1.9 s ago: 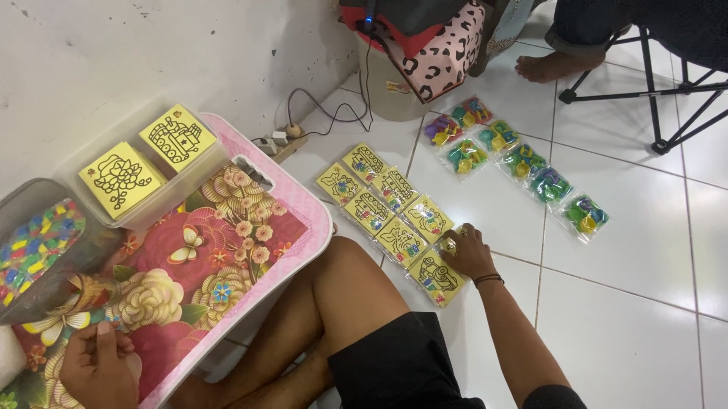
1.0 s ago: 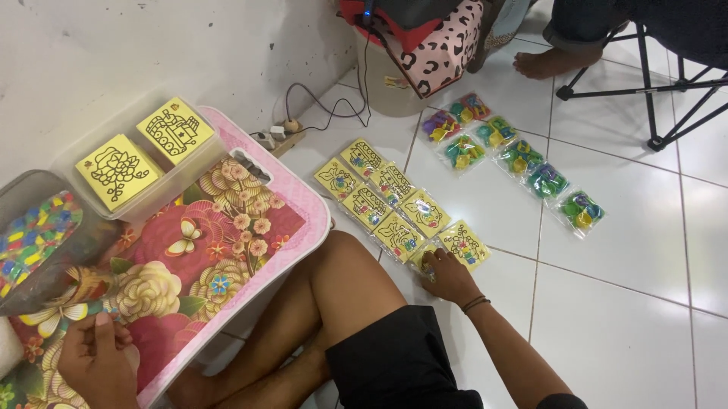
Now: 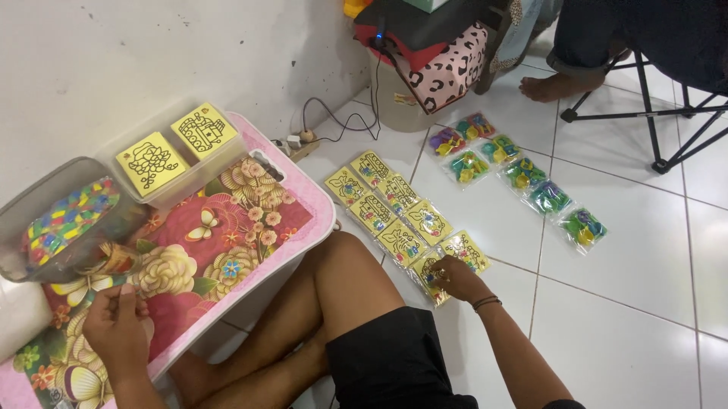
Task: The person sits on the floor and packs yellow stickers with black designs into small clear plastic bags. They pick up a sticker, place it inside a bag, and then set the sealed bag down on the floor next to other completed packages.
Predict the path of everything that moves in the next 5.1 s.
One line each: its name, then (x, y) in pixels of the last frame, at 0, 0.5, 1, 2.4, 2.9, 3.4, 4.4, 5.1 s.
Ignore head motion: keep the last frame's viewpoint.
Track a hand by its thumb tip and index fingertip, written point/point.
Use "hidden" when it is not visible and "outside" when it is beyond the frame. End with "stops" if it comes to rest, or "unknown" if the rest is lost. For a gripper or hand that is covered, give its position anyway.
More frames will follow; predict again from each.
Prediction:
bagged yellow picture card: (466, 251) (466, 251) (461, 252) (420, 283) hidden hidden hidden hidden
left hand: (127, 290)/(130, 290) (132, 288)/(136, 290) (133, 286)/(137, 287) (129, 291)/(140, 285) (148, 290)/(143, 270) (43, 301)/(46, 291) (45, 297)/(52, 292) outside
right hand: (433, 282)/(430, 271) (430, 292)/(420, 267) (457, 265)/(468, 229) (172, 245)/(197, 246) (182, 248)/(206, 251) (185, 237)/(208, 242) stops

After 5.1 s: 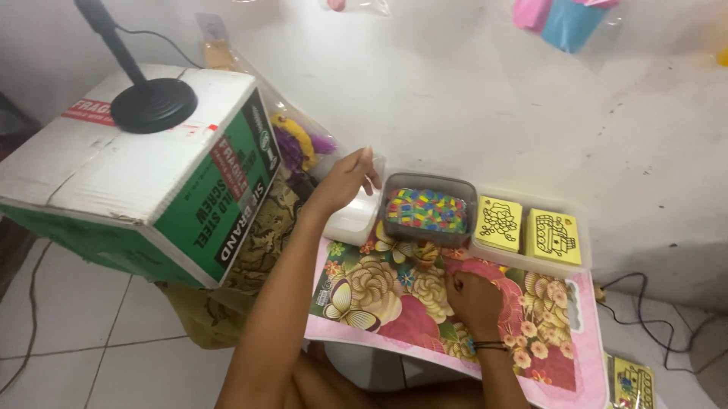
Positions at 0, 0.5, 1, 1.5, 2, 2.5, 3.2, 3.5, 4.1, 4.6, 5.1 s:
small clear plastic bag: (370, 182) (412, 258) (434, 286) (432, 274) (427, 280) (427, 274) (430, 283) (427, 277) (436, 277) (442, 278) (436, 275)
left hand: (366, 151)/(379, 169) (400, 262)/(406, 243) (425, 289)/(409, 278) (409, 276)/(404, 269) (394, 268)/(394, 275) (394, 269)/(395, 276) (408, 290)/(405, 277) (400, 283)/(403, 281) (371, 266)/(402, 266) (415, 276)/(416, 283) (409, 273)/(413, 282)
right hand: (451, 279)/(460, 297) (465, 272)/(443, 283) (457, 286)/(459, 288) (477, 275)/(481, 277) (464, 275)/(464, 276) (469, 281)/(475, 282) (453, 287)/(453, 272) (463, 287)/(448, 273) (459, 290)/(458, 288) (488, 294)/(468, 290) (505, 282)/(466, 270)

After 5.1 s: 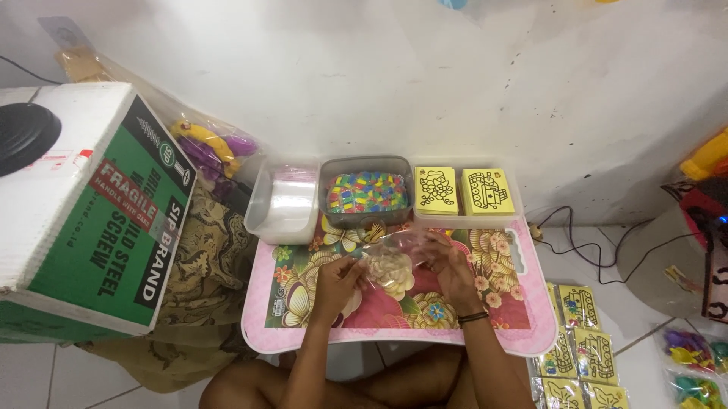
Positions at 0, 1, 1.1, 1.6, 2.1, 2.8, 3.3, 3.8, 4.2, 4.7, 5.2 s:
yellow sticker card with tank design: (487, 191) (487, 191) (487, 191) (493, 179) (449, 231) (444, 230) (452, 228) (438, 238) (411, 248) (410, 260) (400, 259)
small clear plastic bag: (390, 257) (381, 245) (383, 246) (381, 246) (386, 250) (389, 245) (391, 246) (390, 253) (398, 254) (396, 263) (392, 263)
right hand: (455, 248)/(417, 245) (483, 193)/(487, 190) (476, 196)/(481, 192) (473, 197)/(476, 196) (477, 230)/(463, 225) (462, 237)/(466, 228) (472, 238)/(478, 229) (470, 238)/(467, 231) (442, 237)/(432, 236) (411, 261)/(420, 237) (417, 254)/(427, 234)

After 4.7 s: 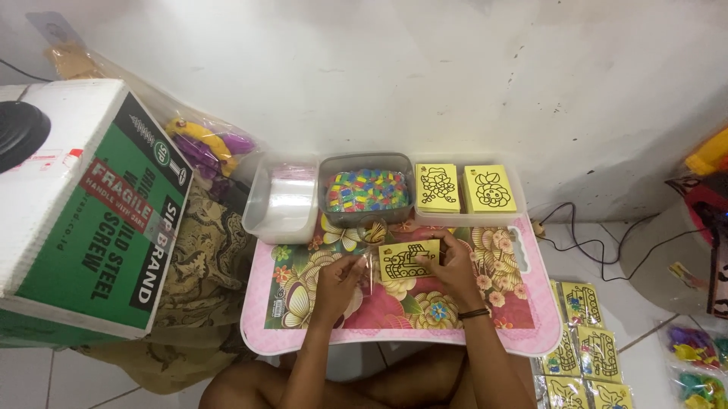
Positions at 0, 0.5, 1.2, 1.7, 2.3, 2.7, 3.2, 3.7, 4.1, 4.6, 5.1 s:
yellow sticker card with tank design: (409, 260) (401, 259) (392, 259) (384, 260) (375, 265) (372, 267) (372, 263) (370, 262) (366, 259) (356, 257) (337, 250)
small clear plastic bag: (396, 262) (392, 262) (389, 260) (386, 260) (385, 263) (386, 265) (386, 261) (385, 259) (380, 257) (369, 253) (349, 242)
left hand: (363, 261)/(371, 263) (363, 261)/(370, 258) (365, 267)/(365, 257) (363, 269)/(360, 259) (367, 270)/(364, 263) (370, 269)/(364, 271) (366, 265)/(366, 264) (362, 264)/(362, 260) (359, 259)/(361, 256) (349, 257)/(351, 253) (326, 252)/(327, 251)
right hand: (411, 260)/(420, 235) (418, 252)/(427, 232) (420, 254)/(422, 248) (417, 258)/(416, 254) (414, 271)/(412, 263) (409, 272)/(405, 264) (420, 259)/(416, 267) (452, 235)/(441, 247) (438, 236)/(431, 236) (414, 196)/(407, 189) (358, 188)/(343, 177)

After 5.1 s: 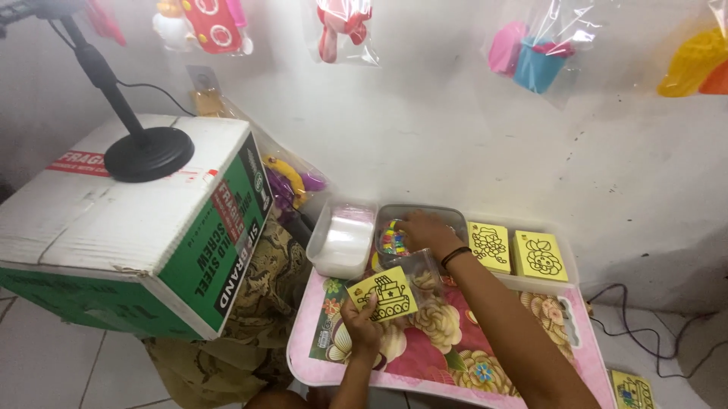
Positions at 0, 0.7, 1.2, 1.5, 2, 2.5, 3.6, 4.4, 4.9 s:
yellow sticker card with tank design: (383, 295) (388, 296) (395, 301) (399, 302) (404, 306) (413, 313) (422, 318) stops
small clear plastic bag: (395, 290) (399, 292) (410, 298) (413, 301) (417, 306) (422, 314) (428, 319) stops
small packet of colorful pieces: hidden (407, 227) (463, 282) (461, 294) (440, 303) (426, 314) (428, 318) (424, 326) (423, 321)
left hand: (373, 296)/(373, 295) (377, 296)/(378, 295) (386, 300)/(385, 295) (391, 302)/(390, 297) (395, 304)/(394, 300) (410, 310)/(405, 314) (418, 315)/(416, 316) stops
right hand: (408, 240)/(394, 229) (412, 236)/(401, 226) (465, 282)/(472, 269) (467, 298)/(465, 291) (450, 305)/(448, 294) (440, 316)/(453, 293) (441, 323)/(451, 323) (439, 334)/(437, 318) (437, 324)/(438, 322)

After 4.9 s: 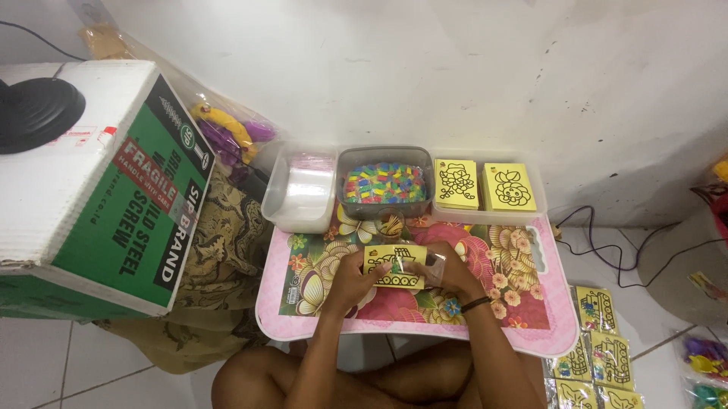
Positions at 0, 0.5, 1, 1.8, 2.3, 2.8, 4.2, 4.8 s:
yellow sticker card with tank design: (395, 266) (396, 268) (399, 269) (388, 260) (383, 255) (360, 246) (344, 238) (344, 239)
small clear plastic bag: (402, 266) (402, 268) (406, 269) (397, 259) (393, 250) (370, 238) (352, 231) (352, 231)
small packet of colorful pieces: (392, 267) (391, 257) (391, 253) (372, 246) (366, 241) (341, 236) (325, 234) (324, 235)
left hand: (387, 264)/(383, 268) (387, 264)/(383, 272) (382, 259)/(377, 280) (371, 252)/(371, 271) (361, 249)/(366, 265) (338, 245)/(350, 248) (322, 243)/(337, 243) (324, 243)/(338, 241)
right hand: (407, 268)/(408, 265) (408, 266)/(407, 263) (406, 255)/(409, 254) (422, 241)/(422, 244) (435, 236)/(432, 245) (442, 236)/(436, 250) (397, 236)/(396, 230) (409, 218)/(405, 213)

